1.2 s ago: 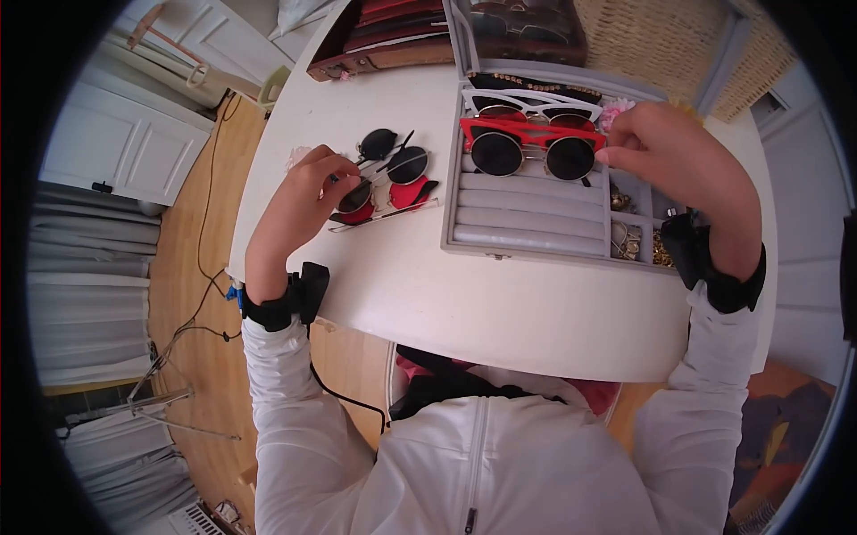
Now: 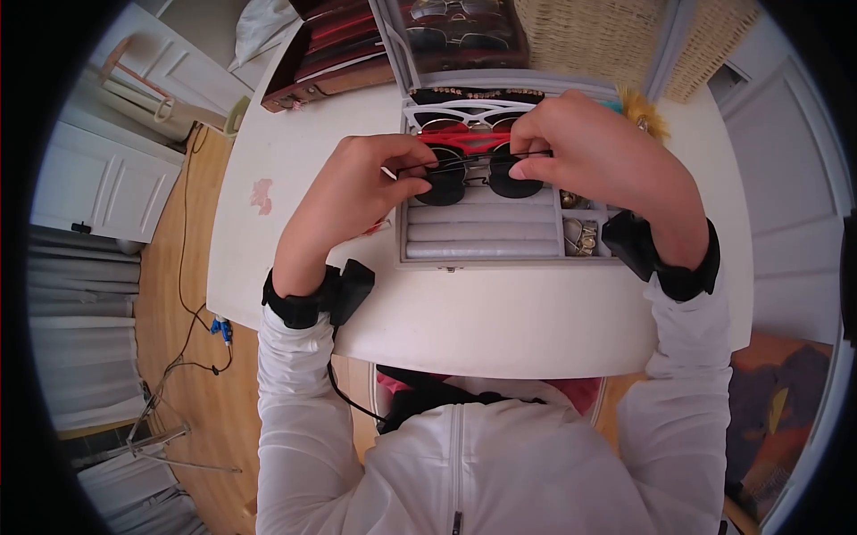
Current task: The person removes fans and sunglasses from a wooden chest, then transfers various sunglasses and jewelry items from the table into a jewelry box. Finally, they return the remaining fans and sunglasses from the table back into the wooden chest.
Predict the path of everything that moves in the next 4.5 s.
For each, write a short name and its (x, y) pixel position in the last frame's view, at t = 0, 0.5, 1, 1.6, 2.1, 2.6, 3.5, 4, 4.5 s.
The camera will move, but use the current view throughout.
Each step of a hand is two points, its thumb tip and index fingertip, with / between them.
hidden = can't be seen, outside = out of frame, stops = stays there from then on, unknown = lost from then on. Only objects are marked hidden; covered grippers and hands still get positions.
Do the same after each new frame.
black round sunglasses: (478, 179) (469, 197) (466, 202) stops
red-lens wire sunglasses: hidden hidden hidden (343, 227) (437, 221) (481, 225) (479, 208) stops
gold-rimmed round dark sunglasses: (311, 213) (311, 213) (311, 213) (311, 213) (311, 213) (311, 213) (311, 213) (311, 213) (332, 200)
left hand: (425, 178)/(431, 157) (420, 183)/(425, 168) (414, 182)/(410, 162) (325, 254)/(321, 241) (393, 199)/(396, 191) (410, 181)/(407, 166) (417, 169)/(410, 164) (408, 165)/(403, 157) (312, 217)/(313, 203)
right hand: (520, 169)/(534, 159) (527, 188)/(542, 181) (530, 190)/(553, 176) (543, 164)/(555, 141) (487, 206)/(469, 161) (536, 226)/(548, 221) (533, 202)/(545, 193) (535, 204)/(568, 197) (552, 181)/(575, 167)

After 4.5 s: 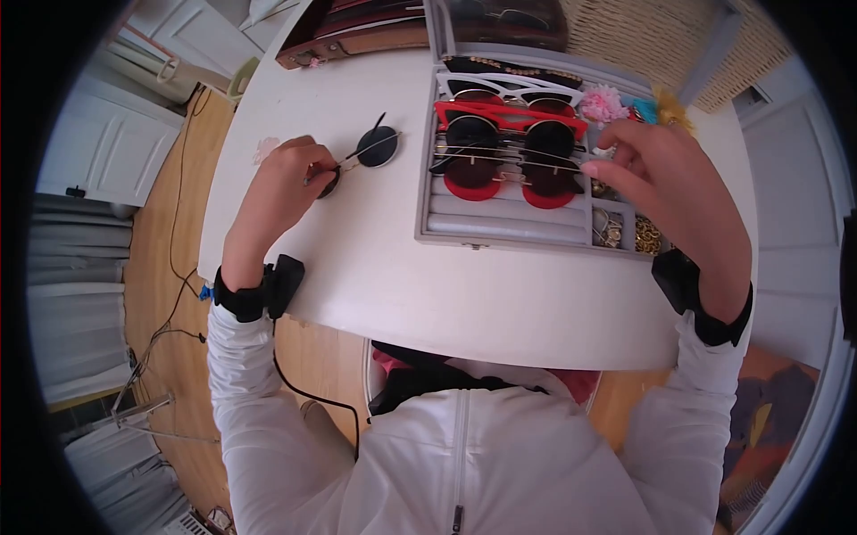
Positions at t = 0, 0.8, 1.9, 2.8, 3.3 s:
gold-rimmed round dark sunglasses: (349, 162) (515, 206) (504, 209) stops
gray jewelry box with glass lid: (556, 160) (556, 160) (556, 160) (573, 164) (642, 172)
left hand: (325, 178)/(327, 163) (473, 211)/(482, 190) (385, 130)/(387, 141) (420, 129)/(433, 129) (535, 129)/(524, 132)
right hand: (595, 166)/(616, 157) (564, 218)/(569, 184) (734, 131)/(734, 137) (692, 60)/(697, 70) (750, 107)/(748, 120)

